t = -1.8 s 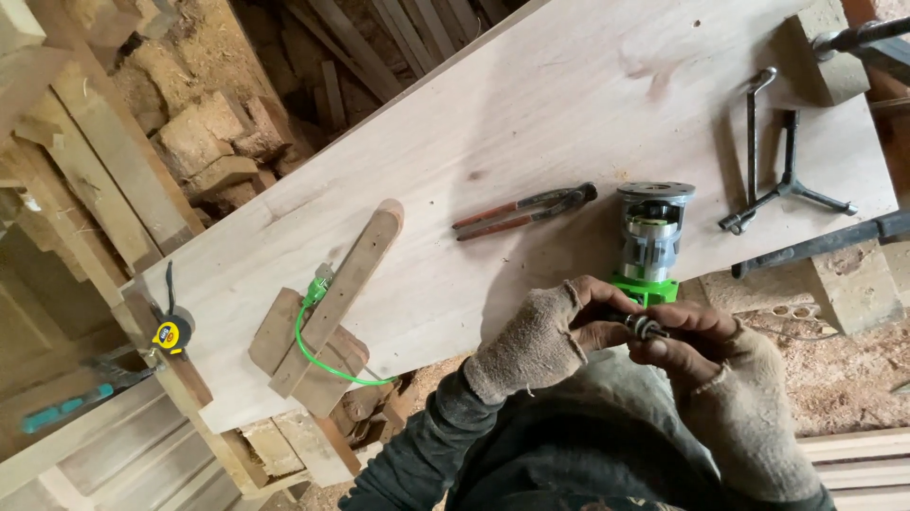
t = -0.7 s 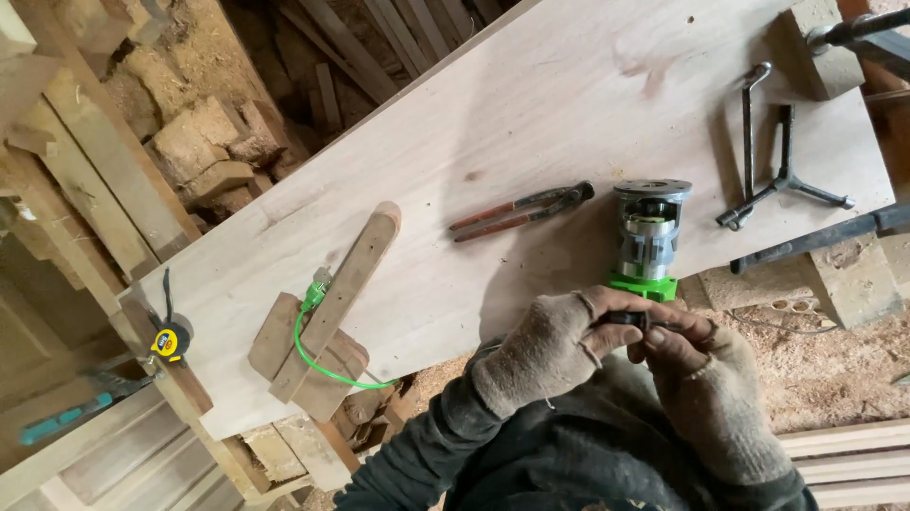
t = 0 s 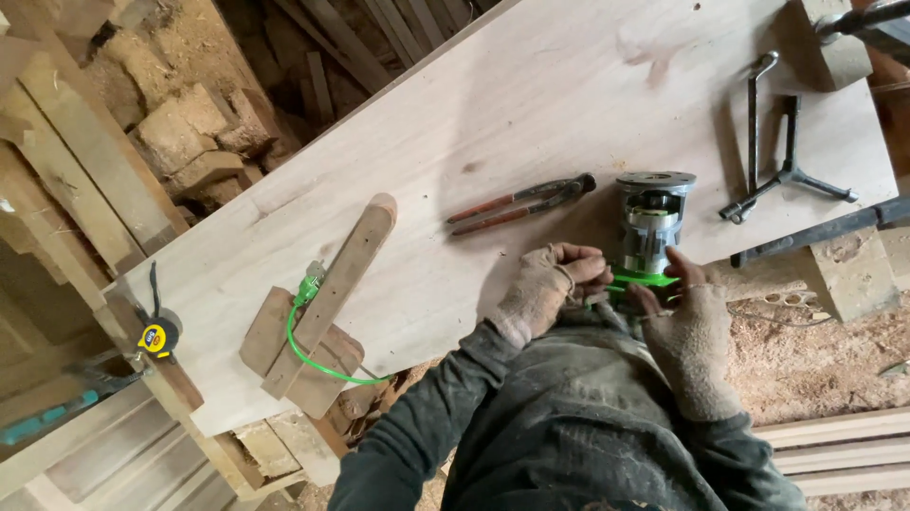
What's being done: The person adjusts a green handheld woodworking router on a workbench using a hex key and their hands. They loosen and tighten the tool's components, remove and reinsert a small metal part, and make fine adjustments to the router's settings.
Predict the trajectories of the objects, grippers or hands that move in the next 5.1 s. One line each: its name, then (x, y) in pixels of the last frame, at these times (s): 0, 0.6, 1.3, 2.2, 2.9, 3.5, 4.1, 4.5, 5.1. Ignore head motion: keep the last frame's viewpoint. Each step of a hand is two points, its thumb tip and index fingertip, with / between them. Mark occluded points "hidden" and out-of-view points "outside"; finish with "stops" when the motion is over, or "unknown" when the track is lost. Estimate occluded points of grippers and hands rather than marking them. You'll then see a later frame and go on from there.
green and silver trim router: (650, 238) (655, 240) (661, 239) (667, 237) (670, 230) (663, 216) (662, 210) (667, 215) (672, 225)
bolt with black knob: (600, 277) (627, 245) (636, 242) (638, 243) (638, 241) (635, 239) (644, 243) (646, 251) (635, 247)
left hand: (609, 259)/(603, 258) (636, 241)/(626, 235) (634, 233)/(624, 231) (654, 245)/(648, 228) (644, 246)/(641, 230) (647, 242)/(646, 235) (644, 238)/(649, 235) (648, 241)/(642, 242) (636, 230)/(630, 236)
right hand: (626, 285)/(666, 246) (647, 263)/(681, 226) (653, 258)/(678, 224) (659, 257)/(683, 221) (669, 252)/(678, 254) (664, 247)/(671, 252) (660, 250)/(665, 254) (664, 249)/(670, 252) (658, 263)/(694, 233)

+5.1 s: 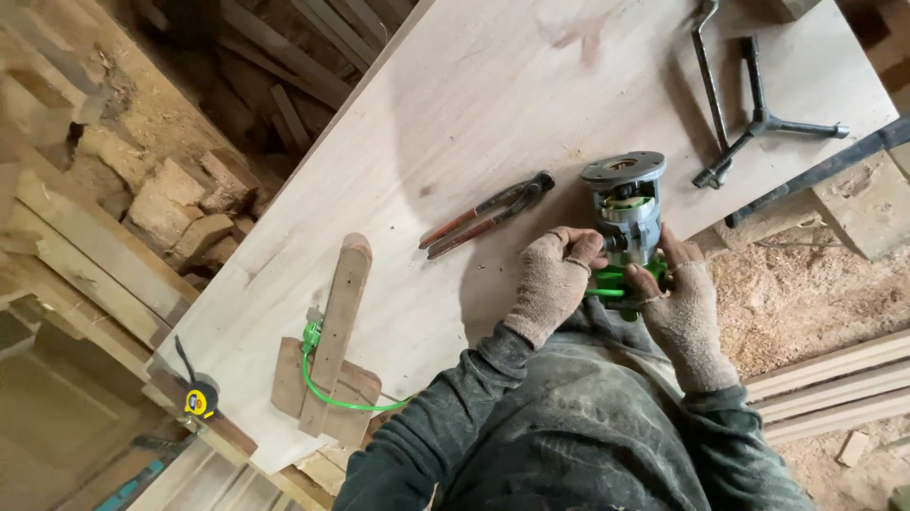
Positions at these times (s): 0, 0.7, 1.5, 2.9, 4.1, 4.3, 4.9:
green and silver trim router: (627, 231) (623, 224) (625, 217) (630, 212) (635, 223) stops
bolt with black knob: (604, 248) (593, 241) (611, 238) (619, 238) (674, 301) (697, 318) (700, 329)
round metal washer: hidden hidden hidden hidden (705, 303) (731, 317) (723, 333)
left hand: (600, 233)/(599, 236) (615, 238)/(596, 230) (635, 242)/(617, 228) (618, 238)/(604, 239) (690, 327)/(669, 286) (727, 347)/(699, 307) (725, 358)/(710, 308)
right hand: (630, 264)/(663, 223) (602, 248)/(649, 208) (619, 254)/(656, 201) (620, 259)/(659, 196) (697, 321)/(701, 282) (737, 332)/(740, 299) (720, 359)/(760, 253)

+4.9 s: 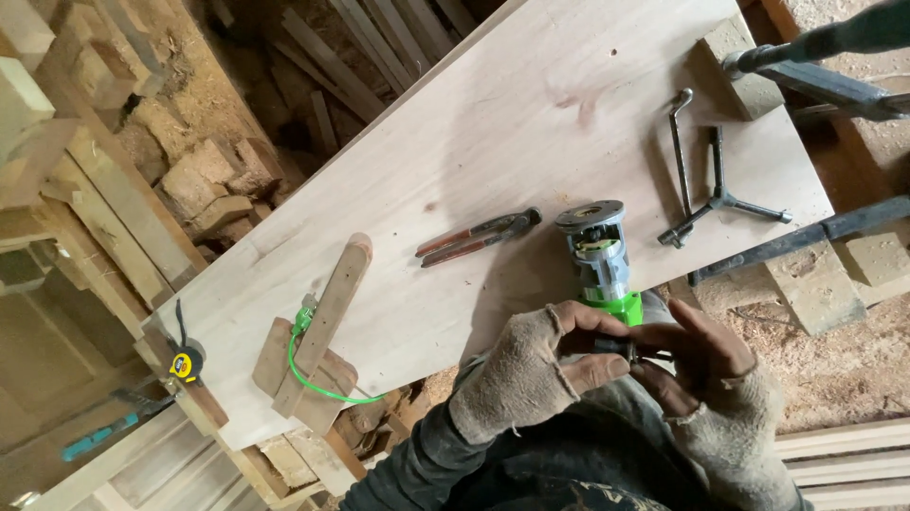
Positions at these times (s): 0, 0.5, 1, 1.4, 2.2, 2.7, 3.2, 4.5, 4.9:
bolt with black knob: (619, 348) (600, 335) (579, 330) (573, 333) (555, 291) (575, 291) (566, 307) (572, 282) (582, 275)
round metal washer: (631, 351) (615, 341) (600, 333) (600, 336) (644, 183) stops
left hand: (624, 366)/(623, 329) (582, 339)/(590, 317) (584, 337)/(590, 315) (568, 325)/(578, 321) (548, 294)/(560, 281) (580, 295)/(582, 284) (584, 308)/(584, 296) (584, 287)/(586, 276) (590, 281)/(589, 274)
right hand: (639, 381)/(674, 296) (651, 352)/(661, 313) (597, 347)/(603, 318) (599, 346)/(601, 323) (672, 216)/(659, 204) (607, 294)/(599, 284) (609, 302)/(611, 294) (652, 305)/(654, 281) (639, 292)/(640, 271)

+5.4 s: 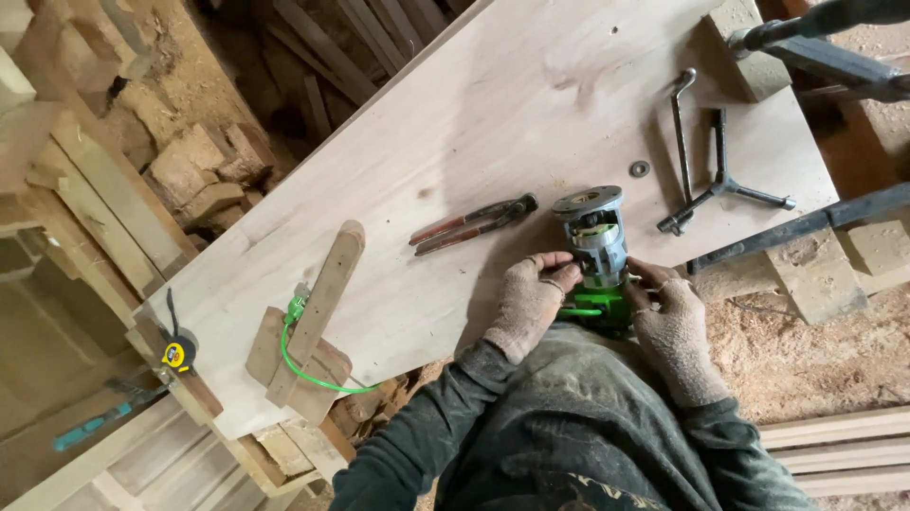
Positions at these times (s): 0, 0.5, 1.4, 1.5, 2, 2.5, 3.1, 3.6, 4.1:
green and silver trim router: (599, 257) (599, 254) (602, 250) (602, 250) (602, 242) (595, 240) (594, 235) (603, 240) (596, 249)
left hand: (583, 263)/(573, 258) (576, 260)/(573, 266) (591, 265)/(589, 257) (588, 264)/(585, 256) (598, 257)/(588, 254) (579, 263)/(576, 250) (585, 263)/(576, 254) (589, 260)/(580, 255) (583, 264)/(573, 282)
right hand: (630, 280)/(635, 255) (623, 282)/(630, 253) (621, 275)/(630, 247) (620, 275)/(631, 249) (610, 276)/(627, 264) (601, 270)/(611, 274) (607, 267)/(622, 262) (582, 280)/(618, 239) (584, 283)/(619, 253)

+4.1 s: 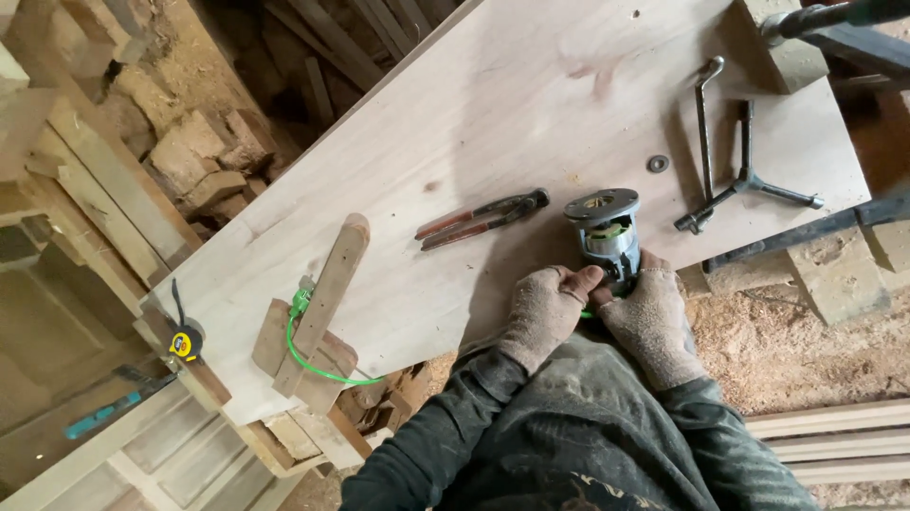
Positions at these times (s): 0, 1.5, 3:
green and silver trim router: (610, 253) (590, 246) (583, 247)
bolt with black knob: (594, 277) (571, 263) (560, 261)
left hand: (596, 268)/(585, 285) (598, 267)/(558, 243) (582, 265)/(553, 247)
right hand: (596, 286)/(634, 255) (602, 288)/(620, 253) (609, 261)/(610, 255)

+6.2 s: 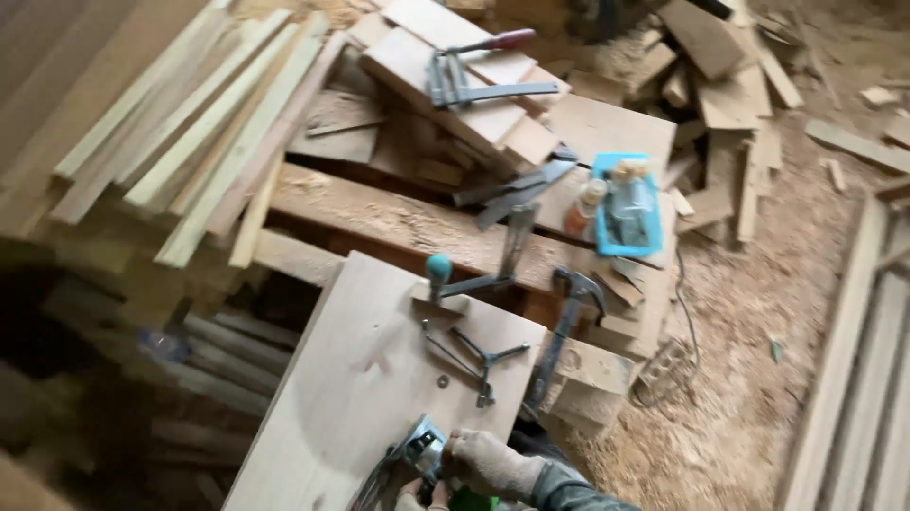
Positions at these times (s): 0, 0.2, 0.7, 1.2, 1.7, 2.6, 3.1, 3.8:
Y-shaped socket wrench: (488, 361) (488, 361) (488, 361) (488, 361) (488, 361) (484, 357) (487, 402) (464, 419)
left hand: (441, 480)/(421, 481) (442, 484)/(423, 482) (440, 485)/(422, 480) (434, 484)/(419, 478) (433, 485)/(414, 482) (433, 483)/(410, 479) (414, 491)/(410, 483) (405, 488)/(412, 486)
right hand: (447, 473)/(445, 468) (446, 467)/(442, 475) (438, 465)/(437, 472) (457, 471)/(438, 463) (460, 471)/(439, 463) (500, 367)/(474, 359) (491, 411)/(477, 404) (461, 427)/(450, 434)

